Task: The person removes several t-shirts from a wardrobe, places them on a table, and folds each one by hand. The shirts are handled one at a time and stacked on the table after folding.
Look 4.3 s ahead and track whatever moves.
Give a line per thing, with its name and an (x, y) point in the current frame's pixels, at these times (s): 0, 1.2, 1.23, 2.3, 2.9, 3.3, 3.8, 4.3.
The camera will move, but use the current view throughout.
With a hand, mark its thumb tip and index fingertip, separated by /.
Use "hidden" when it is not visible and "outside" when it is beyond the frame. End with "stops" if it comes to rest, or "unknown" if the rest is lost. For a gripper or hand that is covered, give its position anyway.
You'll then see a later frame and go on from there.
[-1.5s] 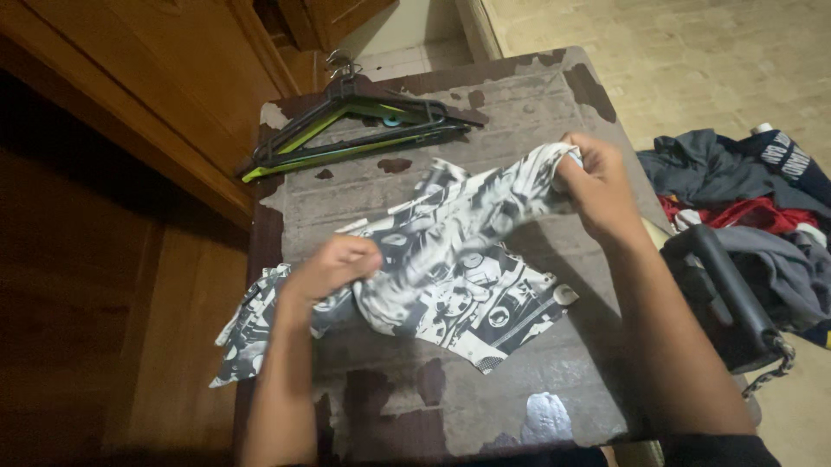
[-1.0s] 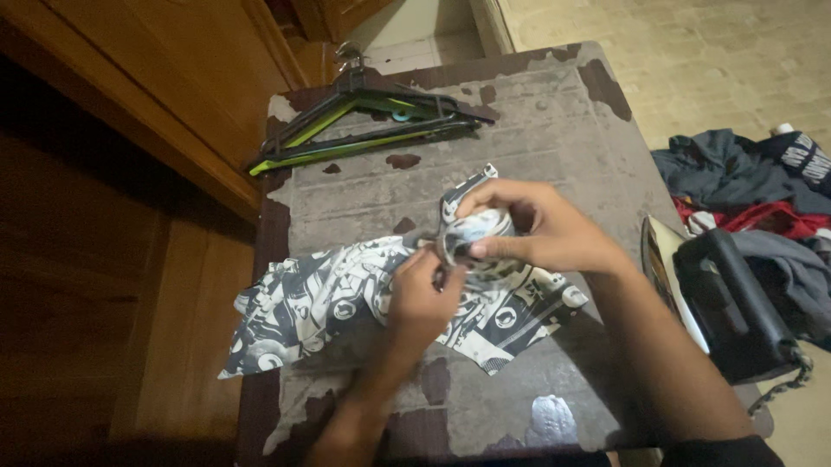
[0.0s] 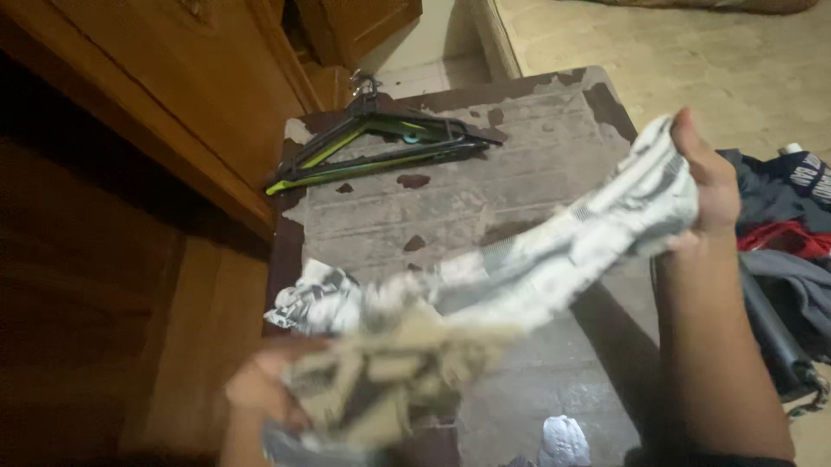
black-and-white cassette-print t-shirt: (461, 305) (422, 261) (422, 261) (436, 270) (442, 290) (463, 304) (470, 323) (468, 315)
left hand: (291, 362)/(325, 318) (288, 223)/(277, 215) (294, 231)/(281, 219) (337, 355)/(353, 322) (370, 372)/(362, 333) (344, 417)/(363, 400) outside (318, 278)/(298, 253)
right hand: (703, 112)/(652, 149) (570, 157)/(590, 140) (567, 160)/(589, 143) (513, 299)/(514, 292) (560, 320)/(539, 308) (627, 332)/(597, 322) (669, 441)/(652, 400) (572, 243)/(582, 202)

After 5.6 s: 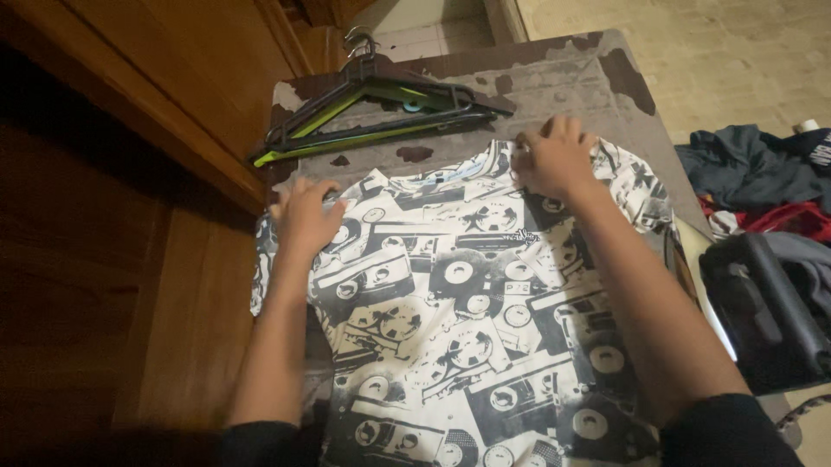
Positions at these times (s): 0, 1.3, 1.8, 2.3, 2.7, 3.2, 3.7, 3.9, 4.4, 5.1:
black-and-white cassette-print t-shirt: (461, 305) (457, 293) (464, 293) (461, 300) (470, 300) (471, 301) (472, 293) (467, 284) (461, 283) (457, 296)
left hand: (343, 205)/(337, 189) (241, 241)/(232, 237) (321, 221)/(302, 195) (383, 204)/(349, 173) (526, 195)/(518, 164) (522, 192)/(503, 151) (505, 182)/(508, 165) (439, 191)/(434, 188) (350, 207)/(328, 182) (358, 343)/(295, 310)
right hand: (518, 173)/(520, 144) (612, 142)/(634, 128) (606, 174)/(614, 159) (638, 152)/(679, 126) (570, 181)/(607, 143) (565, 177)/(580, 136) (552, 178)/(586, 127) (503, 174)/(511, 136) (513, 166)/(528, 136) (519, 312)/(534, 251)

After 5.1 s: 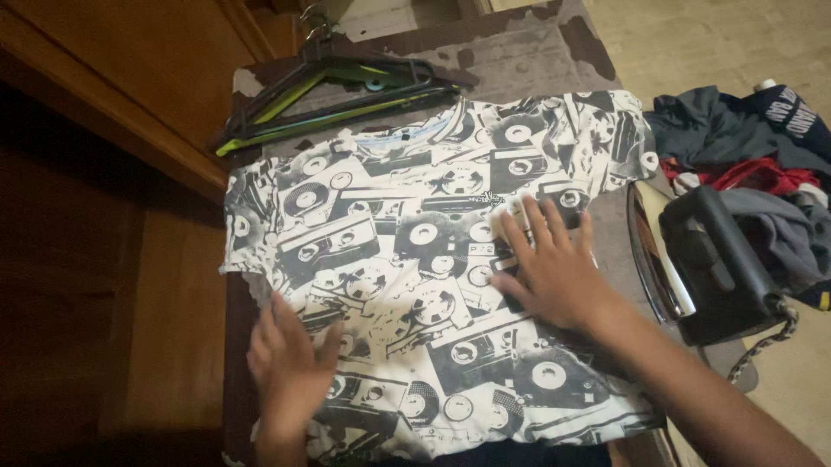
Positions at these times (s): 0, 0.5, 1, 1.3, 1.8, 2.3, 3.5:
black-and-white cassette-print t-shirt: (435, 266) (436, 275) (437, 275) (444, 278) (453, 284) (447, 279) (434, 270)
left hand: (338, 322)/(273, 295) (299, 396)/(289, 383) (305, 430)/(302, 424) (300, 465)/outside outside (294, 373)/(271, 372) (483, 161)/(462, 117)
right hand: (496, 277)/(508, 213) (579, 319)/(596, 269) (611, 350)/(624, 327) (645, 408)/(649, 384) (673, 430)/(669, 404) (585, 351)/(588, 310) (548, 110)/(579, 83)

